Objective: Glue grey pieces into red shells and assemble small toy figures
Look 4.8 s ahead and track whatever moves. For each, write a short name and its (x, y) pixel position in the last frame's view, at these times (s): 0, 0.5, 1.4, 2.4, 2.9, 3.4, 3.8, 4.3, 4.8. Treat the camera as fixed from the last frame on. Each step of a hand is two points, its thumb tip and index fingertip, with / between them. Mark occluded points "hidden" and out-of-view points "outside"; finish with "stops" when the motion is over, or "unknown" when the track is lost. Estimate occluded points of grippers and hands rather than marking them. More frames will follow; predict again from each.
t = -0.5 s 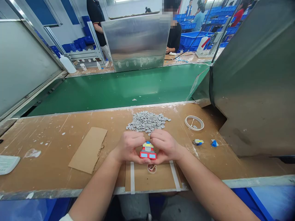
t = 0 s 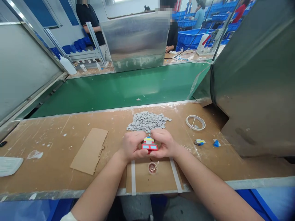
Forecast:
red toy figure with yellow and blue top: (149, 144) (148, 135) (152, 155) (142, 135) (151, 132) (143, 136) (146, 138) (148, 140) (149, 142)
left hand: (151, 151)/(140, 147) (149, 135)/(140, 140) (154, 165)/(142, 155) (142, 137)/(140, 135) unknown
right hand: (148, 156)/(158, 148) (146, 134)/(154, 138) (153, 166)/(160, 153) (139, 142)/(153, 136) (145, 145)/(156, 139) (140, 142)/(153, 137) (142, 146)/(154, 139) (146, 148)/(156, 141) (148, 151)/(157, 143)

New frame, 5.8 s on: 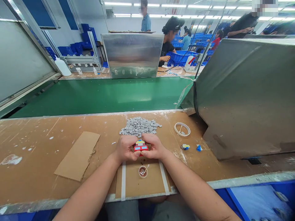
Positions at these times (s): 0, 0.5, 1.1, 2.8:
red toy figure with yellow and blue top: (141, 145) (140, 146) (140, 147) (143, 94)
left hand: (143, 152)/(131, 150) (142, 151)/(132, 150) (143, 154)/(134, 149) (143, 139)/(143, 138)
right hand: (140, 154)/(148, 147) (139, 154)/(148, 147) (140, 156)/(145, 147) (142, 96)/(143, 93)

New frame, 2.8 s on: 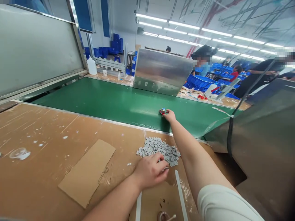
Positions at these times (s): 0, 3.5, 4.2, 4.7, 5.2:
red toy figure with yellow and blue top: (163, 112) (278, 170) stops
bunch of red toy shells: hidden hidden hidden (197, 200) (179, 174)
left hand: (167, 171)/(166, 169) (170, 185)/(161, 181) (165, 178)/(159, 177) (173, 177)/(172, 169) (170, 171)/(165, 166)

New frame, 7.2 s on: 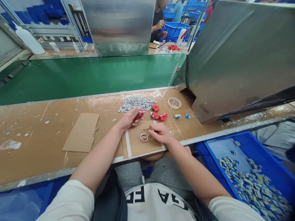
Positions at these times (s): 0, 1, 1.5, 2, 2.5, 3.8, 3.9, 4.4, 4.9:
red toy shell: (140, 114) (142, 116) (142, 117) (141, 115) (135, 107) (135, 116) stops
cotton swab glue applicator: (148, 136) (150, 118) (149, 119) (146, 135) stops
small grey piece: hidden hidden hidden hidden (148, 104) (139, 113) stops
left hand: (141, 109)/(142, 112) (145, 122)/(144, 114) (145, 124)/(144, 114) (144, 120)/(142, 113) (138, 109)/(136, 103) (136, 112)/(137, 116) stops
right hand: (148, 131)/(156, 135) (154, 117)/(155, 125) (152, 118)/(154, 125) (145, 133)/(153, 137) (149, 106)/(149, 108) (142, 116)/(138, 115) stops

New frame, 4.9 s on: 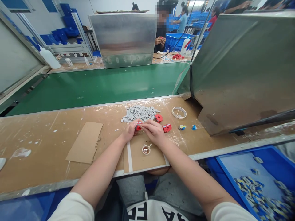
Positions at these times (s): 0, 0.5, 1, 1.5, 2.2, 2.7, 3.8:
red toy shell: (138, 127) (141, 123) stops
left hand: (137, 122)/(140, 126) (142, 127)/(142, 119) (141, 126)/(141, 122) (141, 125)/(140, 120) (142, 125)/(143, 119) (140, 121)/(142, 115) (135, 116)/(144, 112)
right hand: (143, 127)/(138, 126) (147, 122)/(147, 126) (144, 125)/(144, 128) (143, 123)/(143, 126) (142, 125)/(144, 129) (144, 124)/(143, 125) (146, 123)/(144, 129)

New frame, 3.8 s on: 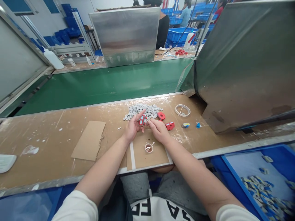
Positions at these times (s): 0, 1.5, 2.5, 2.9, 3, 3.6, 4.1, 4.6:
red toy shell: (143, 120) (140, 121) (146, 127) (147, 127) (146, 127) (144, 126) (147, 129) (147, 129)
cotton swab glue applicator: (152, 145) (151, 145) (152, 128) (152, 129) (152, 128) (151, 145) (152, 130) (152, 129)
left hand: (137, 114)/(147, 110) (138, 111)/(147, 118) (147, 117)/(149, 127) (147, 116)/(149, 127) (147, 116)/(149, 126) (145, 115)/(148, 124) (149, 119)/(150, 127) (149, 119)/(150, 127)
right hand: (148, 121)/(147, 127) (150, 144)/(159, 148) (156, 128)/(158, 135) (155, 129)/(160, 136) (156, 128)/(162, 136) (148, 144)/(158, 147) (156, 128)/(162, 136) (156, 128)/(162, 135)

